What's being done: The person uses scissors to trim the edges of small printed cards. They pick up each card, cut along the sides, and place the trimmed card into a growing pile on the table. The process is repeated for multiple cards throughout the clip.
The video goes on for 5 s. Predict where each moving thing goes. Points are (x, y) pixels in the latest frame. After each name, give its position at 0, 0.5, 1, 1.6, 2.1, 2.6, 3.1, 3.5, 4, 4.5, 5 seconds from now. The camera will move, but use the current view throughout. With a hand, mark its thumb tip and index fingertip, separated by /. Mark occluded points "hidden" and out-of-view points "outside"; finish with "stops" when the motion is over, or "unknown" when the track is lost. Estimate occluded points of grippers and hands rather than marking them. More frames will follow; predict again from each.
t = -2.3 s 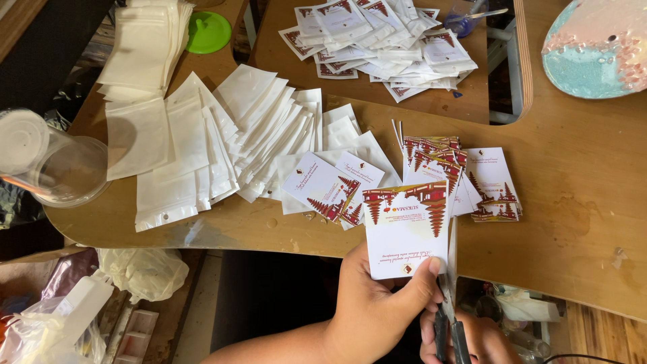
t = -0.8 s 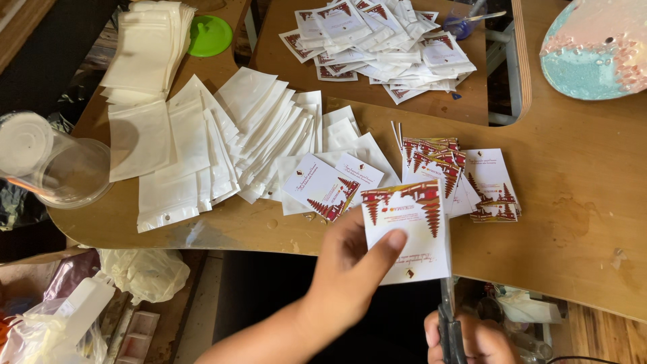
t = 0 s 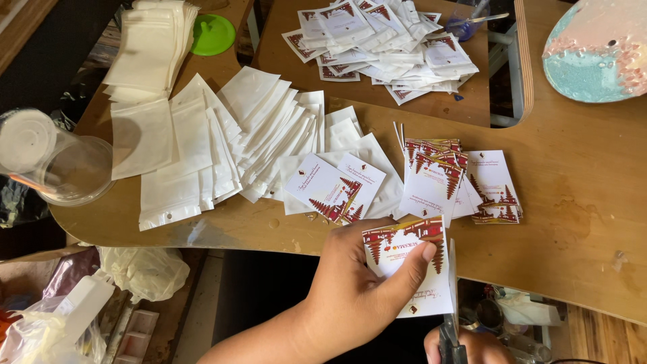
white card with red temple print: (409, 268) (409, 267) (410, 266) (410, 270) (414, 274) (413, 273) (413, 275) (422, 288) stops
left hand: (430, 246)/(424, 258) (431, 243)/(426, 258) (429, 244)/(423, 262) (435, 250)/(433, 256) (436, 252)/(431, 265) (436, 250)/(424, 268) (435, 252)/(423, 271) (448, 268)/(431, 289) (451, 267)/(432, 295) (447, 270)/(424, 290) (448, 266)/(427, 292)
right hand: outside/(491, 362) (448, 363)/(442, 359) outside/(438, 359) outside/(439, 361) outside/(440, 356) outside/(439, 355) (439, 361)/(440, 356) (433, 344)/(442, 353) (434, 337)/(443, 352) (448, 330)/(433, 355) (446, 328)/(430, 353)

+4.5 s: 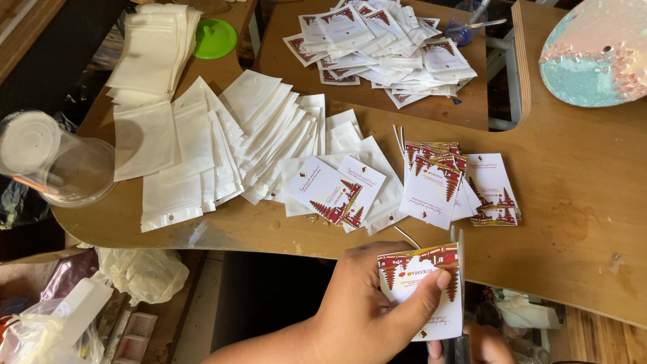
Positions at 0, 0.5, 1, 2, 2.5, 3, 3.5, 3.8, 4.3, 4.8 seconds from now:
black-handled scissors: (460, 328) (459, 325) (490, 275) (481, 261) (480, 262) (473, 276) (461, 279) (458, 286) (445, 304) (442, 295)
white card with red temple print: (422, 293) (421, 291) (351, 223) (343, 179) stops
white card with red temple print: (432, 192) (432, 192) (432, 192) (432, 192) (432, 193) (406, 173) (400, 212) (399, 211) (400, 211) (405, 220)
left hand: (445, 274)/(423, 294) (446, 270)/(425, 296) (368, 210)/(359, 212) (425, 194)/(393, 177) (425, 211)/(401, 171) (401, 189)/(400, 183) (426, 239)/(416, 238) (426, 241)/(417, 239) (429, 250)/(415, 231) (435, 255)/(415, 227)
right hand: (446, 334)/(431, 359) (445, 332)/(428, 357) (455, 304)/(454, 299) (448, 284)/(449, 284) (448, 286)/(449, 287) (440, 314)/(442, 289) (431, 321)/(436, 291) (430, 329)/(432, 302) (433, 306)/(416, 319) (442, 301)/(416, 324)

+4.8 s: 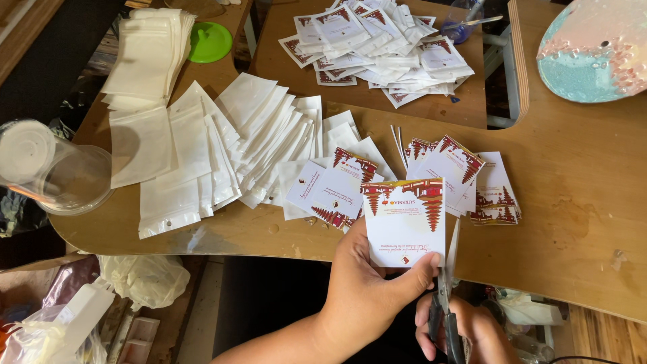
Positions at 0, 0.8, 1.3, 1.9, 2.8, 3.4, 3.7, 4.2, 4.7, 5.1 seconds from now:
white card with red temple print: (404, 223) (404, 223) (401, 219) (402, 220) (393, 229) (394, 231) (401, 238) (401, 236) (401, 238) (409, 247)
left hand: (436, 257)/(415, 228) (436, 255)/(414, 237) (431, 250)/(413, 232) (433, 253)/(416, 233) (410, 206)/(411, 204) (413, 211)/(410, 214) (419, 216)/(416, 220) (418, 213)/(418, 216) (418, 216)/(420, 215) (425, 225)/(424, 232)
right hand: (445, 301)/(419, 326) (434, 314)/(424, 324) (442, 292)/(428, 315) (418, 345)/(427, 321) (414, 346)/(429, 333) (412, 347)/(428, 333) (419, 342)/(429, 325) (417, 333)/(431, 326) (416, 337)/(429, 324) (421, 332)/(433, 322)

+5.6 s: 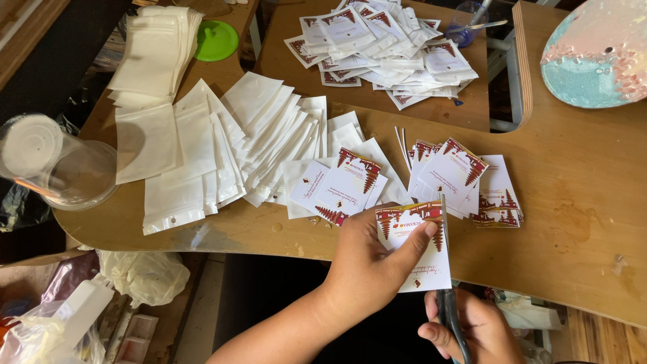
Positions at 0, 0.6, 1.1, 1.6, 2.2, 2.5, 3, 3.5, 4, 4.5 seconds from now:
black-handled scissors: (447, 289) (457, 272) (533, 246) (536, 212) (540, 210) (535, 169) (460, 113) (442, 137) (442, 149) (444, 144)
white card with red temple print: (414, 248) (421, 258) (347, 184) (352, 178) (357, 172) stops
white card with red temple print: (453, 174) (453, 174) (453, 174) (453, 174) (469, 141) (421, 91) (384, 62) (392, 64) (399, 76) (400, 75)
left hand: (430, 224)/(430, 232) (437, 234)/(432, 241) (363, 184)/(329, 159) (452, 164)/(425, 117) (469, 140)/(468, 121) (406, 68)/(407, 78) (409, 63)/(405, 60) (423, 80)/(422, 87) (429, 93)/(428, 88) (429, 92)/(429, 86)
right hand: (422, 327)/(434, 321) (428, 303)/(438, 308) (494, 263)/(495, 262) (495, 222)/(500, 224) (498, 222)/(501, 221) (490, 212)/(487, 182) (434, 153)/(428, 144) (435, 188)/(430, 182) (424, 204)/(431, 191) (434, 194)/(430, 187)

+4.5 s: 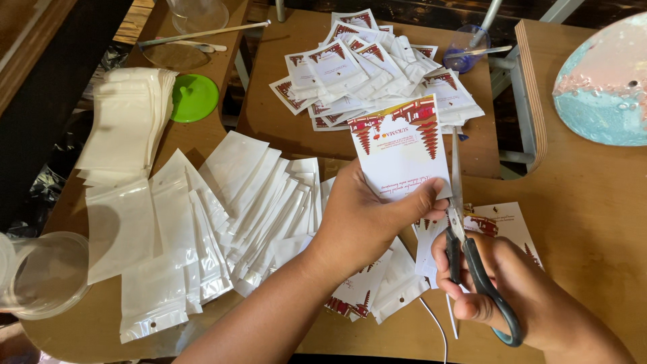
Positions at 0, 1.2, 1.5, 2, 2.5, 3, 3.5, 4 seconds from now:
black-handled scissors: (458, 231) (456, 229) (455, 229) (452, 223) (450, 220) (448, 219) (443, 223) (443, 223)
white card with red temple print: (401, 152) (400, 151) (399, 150) (393, 148) (392, 146) (390, 151) (383, 158) (383, 157)
left hand: (438, 187)/(437, 172) (437, 186)/(436, 176) (437, 186)/(433, 173) (432, 182)/(429, 176) (430, 178)/(427, 174) (411, 150)/(410, 139) (401, 145)/(402, 135) (400, 144)/(402, 137)
right hand: (452, 307)/(445, 276) (447, 298)/(447, 278) (446, 297)/(449, 278) (436, 286)/(478, 275) (431, 279)/(449, 269) (428, 275)/(447, 269) (422, 277)/(447, 274) (422, 276)/(445, 273)

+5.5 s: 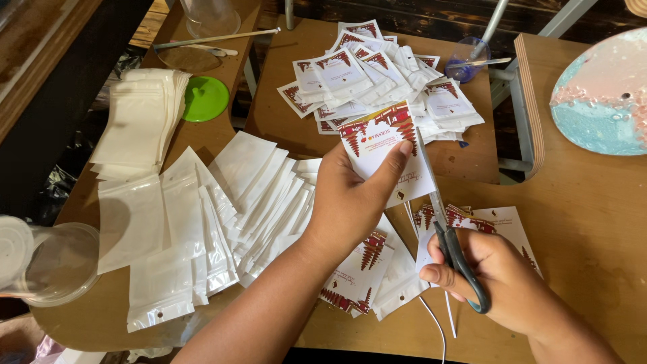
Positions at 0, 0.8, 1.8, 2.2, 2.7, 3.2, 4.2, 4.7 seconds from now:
black-handled scissors: (441, 219) (443, 218) (446, 218) (446, 217) (449, 215) (449, 215) (526, 167) (520, 168)
white card with red temple print: (388, 157) (394, 162) (400, 169) (401, 169) (408, 176) (408, 176) (371, 198) (343, 228)
left hand: (406, 144)/(407, 137) (413, 152)/(412, 148) (417, 159)/(416, 152) (418, 159)/(417, 151) (424, 167)/(423, 161) (425, 167)/(424, 163) (379, 222)/(373, 186) (362, 246)/(343, 202)
right hand: (422, 270)/(443, 269) (424, 268)/(443, 268) (424, 264)/(442, 267) (423, 262)/(442, 265) (425, 260)/(443, 264) (425, 259)/(441, 262) (476, 192)/(478, 199) (474, 189)/(478, 196)

